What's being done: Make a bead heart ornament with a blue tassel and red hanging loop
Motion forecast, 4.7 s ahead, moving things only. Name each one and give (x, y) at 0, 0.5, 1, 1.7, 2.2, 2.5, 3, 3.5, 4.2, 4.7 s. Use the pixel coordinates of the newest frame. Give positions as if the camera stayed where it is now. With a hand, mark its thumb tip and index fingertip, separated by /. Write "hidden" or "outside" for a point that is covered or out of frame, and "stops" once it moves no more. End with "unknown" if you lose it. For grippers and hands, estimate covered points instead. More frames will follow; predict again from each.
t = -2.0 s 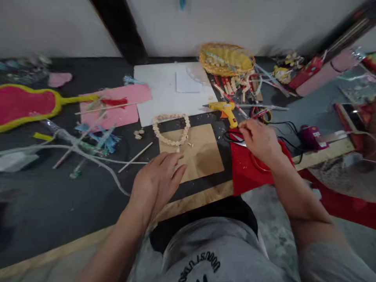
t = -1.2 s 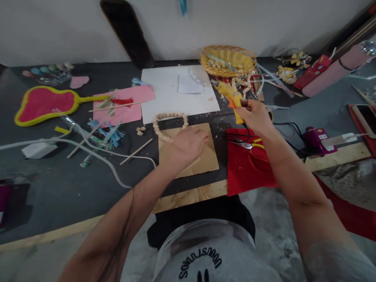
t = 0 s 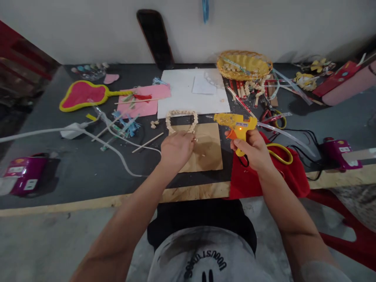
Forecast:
yellow hot glue gun: (236, 125) (234, 126) (230, 140) (221, 155) (216, 157) (214, 161) (213, 167) (212, 167) (212, 168) (234, 124)
small wooden bead piece: hidden hidden hidden (181, 158) (178, 156) (180, 157) (178, 160) (180, 161) (178, 162) (167, 162)
left hand: (192, 141)/(192, 142) (196, 143)/(198, 145) (193, 158)/(191, 157) (180, 158)/(180, 156) (176, 157)/(176, 154) (179, 160)/(178, 155) (177, 162)/(177, 158) (179, 163)/(180, 160) (178, 163)/(177, 160) (166, 163)/(167, 160)
right hand: (232, 139)/(234, 132) (231, 140)/(230, 133) (228, 154)/(221, 150) (217, 167)/(209, 159) (214, 168)/(206, 162) unknown

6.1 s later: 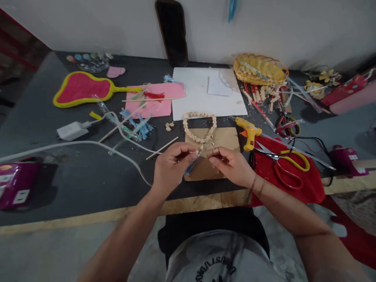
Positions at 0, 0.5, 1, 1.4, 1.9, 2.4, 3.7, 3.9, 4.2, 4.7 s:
small wooden bead piece: (199, 152) (205, 162) (207, 169) (210, 168) (209, 147) (205, 144) hidden hidden hidden hidden
left hand: (197, 154)/(197, 152) (206, 166)/(203, 162) (208, 171)/(205, 168) (210, 171)/(206, 163) (199, 156)/(201, 148) (200, 152)/(201, 149) stops
right hand: (208, 160)/(206, 159) (207, 166)/(207, 165) (207, 172)/(208, 171) (210, 171)/(210, 171) (210, 150)/(211, 152) (208, 149)/(208, 155) (207, 147)/(209, 154) (207, 148)/(210, 155) (208, 149)/(209, 156) (208, 148)/(207, 146)

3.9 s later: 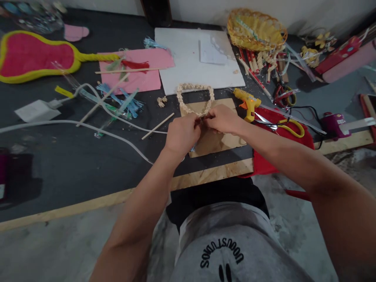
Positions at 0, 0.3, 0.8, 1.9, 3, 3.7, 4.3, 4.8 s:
right hand: (206, 123)/(210, 130) (207, 123)/(209, 130) (207, 123)/(205, 122) (216, 120)/(213, 121) (236, 144)/(232, 145) (262, 109)/(261, 109) (251, 109)/(257, 106) (257, 107)/(260, 105)

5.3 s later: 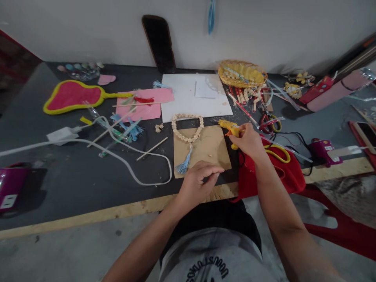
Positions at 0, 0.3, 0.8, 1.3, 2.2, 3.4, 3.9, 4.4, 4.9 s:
yellow hot glue gun: (231, 129) (257, 122) (238, 153) (236, 154) (237, 155) (233, 111) stops
small wooden bead piece: (223, 170) (213, 165) (203, 151) (202, 153) (203, 154) (210, 162) (212, 166) (204, 147) (194, 141)
left hand: (217, 173)/(224, 173) (212, 166)/(211, 161) (206, 154)/(200, 148) (205, 155)/(200, 150) (206, 156)/(202, 153) (211, 166)/(209, 162) (214, 170)/(212, 168) (188, 150)/(192, 145) (187, 150)/(188, 143)
right hand: (230, 137)/(240, 130) (249, 137)/(254, 133) (240, 161)/(231, 163) (240, 162)/(231, 166) (240, 164)/(232, 170) (215, 166)/(212, 163) (215, 163)/(215, 166) (204, 147)/(204, 148) (197, 145)/(196, 150)

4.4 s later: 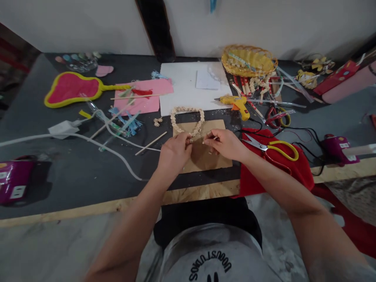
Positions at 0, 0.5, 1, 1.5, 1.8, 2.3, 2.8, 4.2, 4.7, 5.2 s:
small wooden bead piece: (204, 142) (194, 136) hidden hidden hidden hidden hidden hidden hidden hidden
left hand: (188, 145)/(191, 140) (187, 145)/(188, 137) (187, 145)/(188, 137) (186, 145)/(188, 137) (187, 145)/(188, 136) (189, 150)/(190, 137) (191, 151)/(189, 148) (184, 142)/(185, 142) (186, 150)/(187, 150) (187, 153)/(191, 149)
right hand: (204, 142)/(204, 144) (197, 140)/(196, 145) (195, 139)/(195, 143) (196, 141)/(196, 143) (196, 141)/(196, 143) (200, 142)/(199, 143) (215, 150)/(212, 150) (213, 151)/(211, 152) (210, 149)/(208, 150) (207, 144)/(204, 146)

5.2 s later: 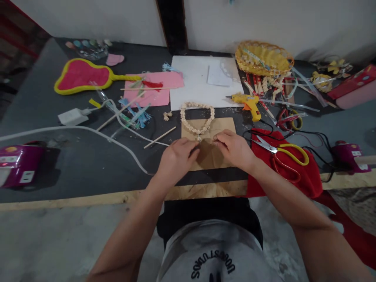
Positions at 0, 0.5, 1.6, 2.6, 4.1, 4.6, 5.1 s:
left hand: (196, 149)/(199, 146) (195, 153)/(199, 148) (177, 143)/(185, 136) (191, 132)/(194, 134) (193, 131)/(190, 134) (193, 133)/(190, 136) (192, 134)/(188, 139)
right hand: (216, 142)/(213, 144) (213, 143)/(211, 146) (205, 138)/(204, 137) (197, 125)/(197, 124) (205, 146)/(205, 143) (199, 144)/(204, 141) (209, 142)/(211, 144)

